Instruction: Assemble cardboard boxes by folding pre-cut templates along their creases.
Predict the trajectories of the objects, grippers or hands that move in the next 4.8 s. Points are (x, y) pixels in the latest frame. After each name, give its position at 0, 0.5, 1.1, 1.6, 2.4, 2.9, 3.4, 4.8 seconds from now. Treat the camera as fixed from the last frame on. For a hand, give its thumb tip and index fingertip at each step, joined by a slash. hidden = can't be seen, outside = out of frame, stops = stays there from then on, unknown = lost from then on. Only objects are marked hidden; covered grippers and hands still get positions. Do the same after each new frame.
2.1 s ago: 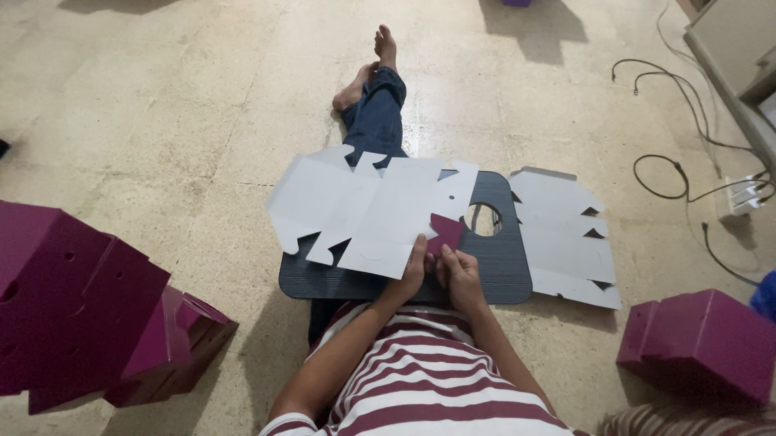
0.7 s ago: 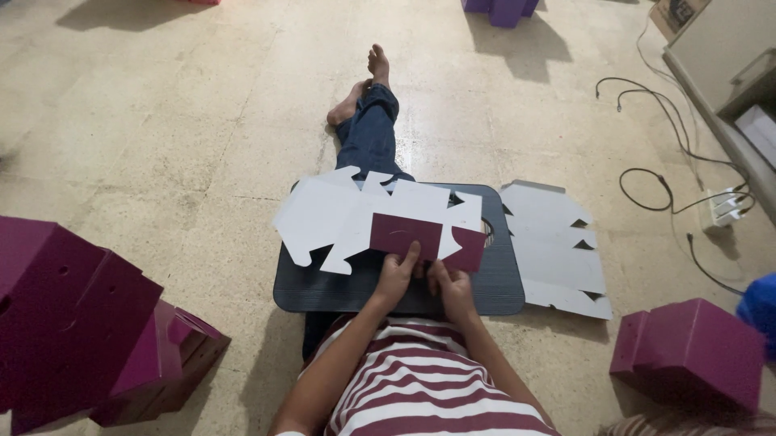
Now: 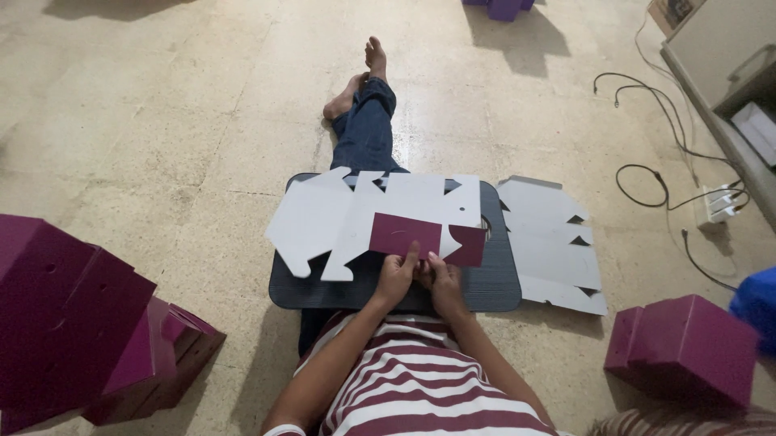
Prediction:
white and magenta cardboard box template: (378, 223) (372, 227) (379, 230) (393, 230) (403, 230) (397, 231) (402, 229) (407, 228)
left hand: (418, 245)/(421, 274) (413, 245)/(420, 278) (405, 239)/(412, 267) (401, 239)/(411, 271) (407, 236)/(410, 269) (406, 240)/(411, 270) (412, 237)/(415, 264) (431, 261)/(418, 255)
right hand: (431, 251)/(424, 272) (429, 249)/(421, 276) (437, 247)/(425, 269) (437, 247)/(427, 265) (437, 252)/(427, 271) (432, 252)/(418, 270) (431, 250)/(420, 271) (472, 246)/(455, 268)

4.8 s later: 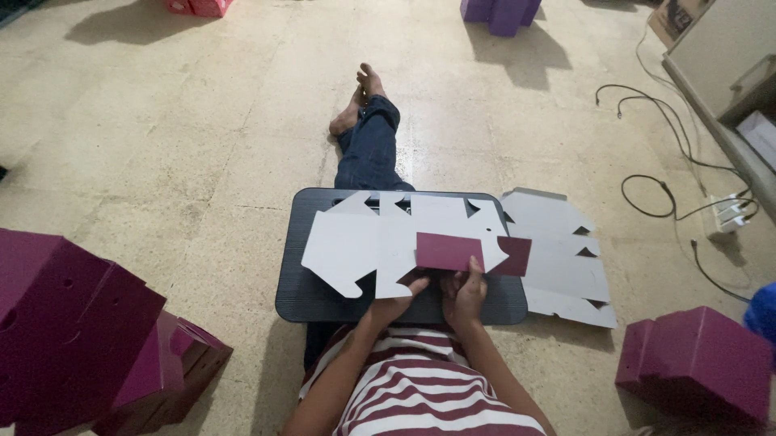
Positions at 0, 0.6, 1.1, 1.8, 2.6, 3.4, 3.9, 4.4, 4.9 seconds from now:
white and magenta cardboard box template: (410, 240) (412, 237) (413, 238) (429, 243) (427, 240) (433, 241) (434, 242) (446, 242) (444, 239)
left hand: (434, 272)/(421, 267) (417, 280)/(420, 276) (390, 245)/(405, 260) (414, 250)/(413, 257) (416, 259)/(421, 286) (421, 264)/(415, 261) (419, 268)/(410, 257) (428, 289)/(426, 283) (414, 256)/(411, 263)
right hand: (474, 257)/(458, 279) (478, 258)/(460, 280) (478, 257)/(459, 278) (421, 265)/(414, 284) (427, 264)/(422, 290) (432, 262)/(421, 283) (427, 263)/(419, 286) (445, 259)/(438, 284) (441, 262)/(433, 282)

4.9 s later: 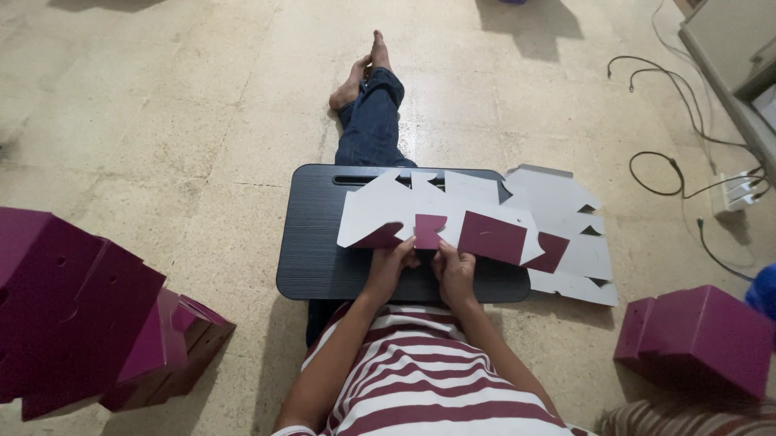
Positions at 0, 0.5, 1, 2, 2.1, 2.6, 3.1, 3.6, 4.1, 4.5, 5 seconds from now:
white and magenta cardboard box template: (446, 218) (443, 214) (436, 204) (451, 209) (450, 207) (445, 208) (445, 210) (459, 206) (461, 210) (472, 215) (471, 215)
left hand: (416, 236)/(413, 243) (413, 238)/(413, 259) (414, 244)/(419, 268) (418, 240)/(421, 268) (419, 241)/(424, 265) (412, 242)/(413, 268) (414, 242)/(412, 271) (416, 242)/(425, 258) (406, 236)/(415, 266) (404, 234)/(413, 260) (400, 232)/(416, 255)
right hand: (443, 241)/(435, 261) (442, 238)/(436, 260) (417, 247)/(418, 264) (434, 244)/(434, 251) (434, 244)/(434, 249) (428, 244)/(421, 258) (424, 242)/(413, 265) (435, 242)/(428, 254) (426, 242)/(421, 260) (441, 239)/(430, 256) (437, 236)/(426, 253)

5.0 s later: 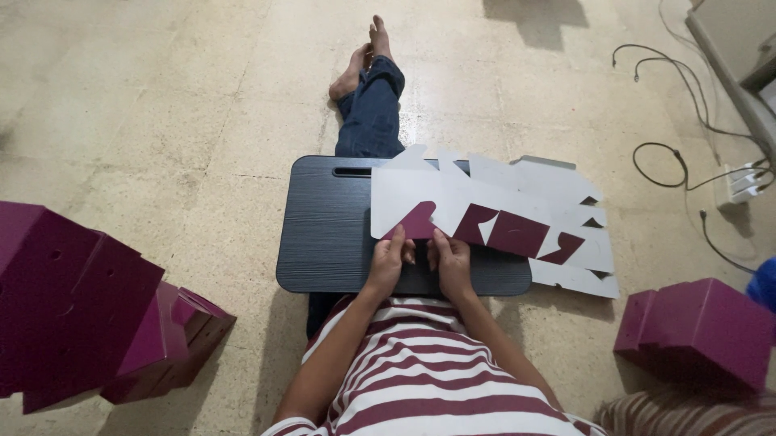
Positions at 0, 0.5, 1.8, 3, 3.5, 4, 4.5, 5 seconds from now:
white and magenta cardboard box template: (473, 208) (480, 211) (419, 232) (444, 219) (446, 226) (442, 227) (444, 228) (433, 230)
left hand: (401, 226)/(416, 249) (393, 222)/(406, 253) (360, 231)/(394, 220) (432, 251)/(428, 271) (340, 243)/(354, 220) (343, 249)/(358, 237) (357, 259)/(359, 242) (350, 238)/(343, 237)
right hand: (438, 230)/(427, 247) (441, 225)/(431, 243) (476, 210)/(473, 214) (536, 173)/(535, 163) (540, 163)/(550, 145) (494, 435)/outside (363, 289)/(355, 297) (406, 201)/(406, 223)

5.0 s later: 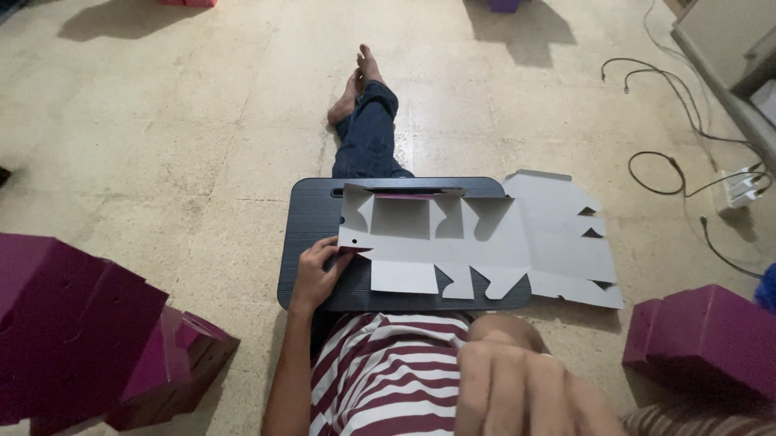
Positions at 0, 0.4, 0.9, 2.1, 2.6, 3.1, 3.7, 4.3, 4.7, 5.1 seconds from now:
white and magenta cardboard box template: (434, 243) (432, 245) (433, 245) (461, 224) (461, 226) (462, 224) (458, 222) (433, 217) (431, 223) (441, 221)
left hand: (354, 254)/(347, 253) (347, 252)/(342, 248) (351, 253)/(344, 251) (383, 239)/(383, 238) (397, 246)/(403, 266) (391, 244)/(395, 268) (401, 249)/(411, 253) (374, 243)/(385, 253) (364, 240)/(383, 242) (368, 243)/(381, 247)
right hand: (400, 213)/(401, 232) (563, 413)/(572, 430) (403, 399)/(384, 414) (405, 242)/(398, 257) (415, 244)/(410, 269) (400, 246)/(400, 274) (399, 240)/(393, 241) (403, 246)/(398, 263) (405, 247)/(404, 248) (410, 244)/(400, 261)

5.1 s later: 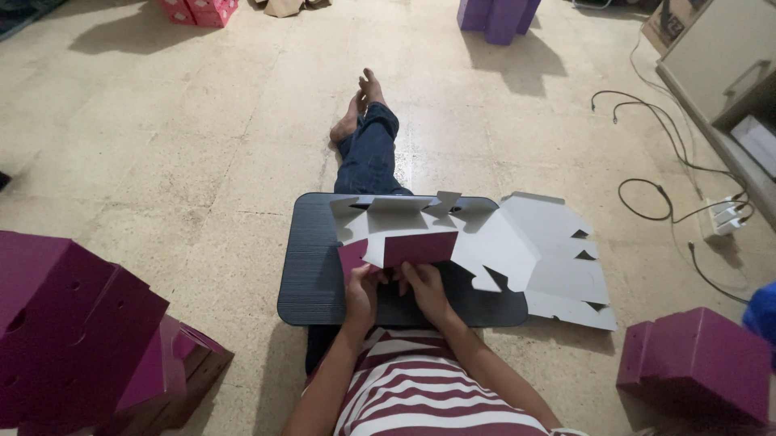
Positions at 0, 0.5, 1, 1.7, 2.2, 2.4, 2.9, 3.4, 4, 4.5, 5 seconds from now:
white and magenta cardboard box template: (436, 240) (434, 242) (429, 246) (428, 252) (416, 246) (408, 246) (409, 249) (402, 250) (392, 249) (391, 244) (388, 242)
left hand: (365, 259)/(377, 263) (390, 264)/(399, 277) (380, 262)/(387, 278) (376, 262)/(393, 287) (384, 263)/(399, 287) (382, 265)/(396, 288) (376, 265)/(392, 289) (394, 269)/(405, 293) (381, 269)/(395, 288) (380, 265)/(388, 286) (379, 263)/(388, 273)
right hand: (406, 261)/(396, 278) (404, 263)/(399, 279) (410, 261)/(404, 285) (406, 264)/(402, 288) (415, 256)/(409, 280) (410, 259)/(403, 284) (411, 259)/(399, 281) (398, 263)/(398, 292) (394, 274)/(404, 293) (400, 269)/(409, 277) (403, 266)/(407, 274)

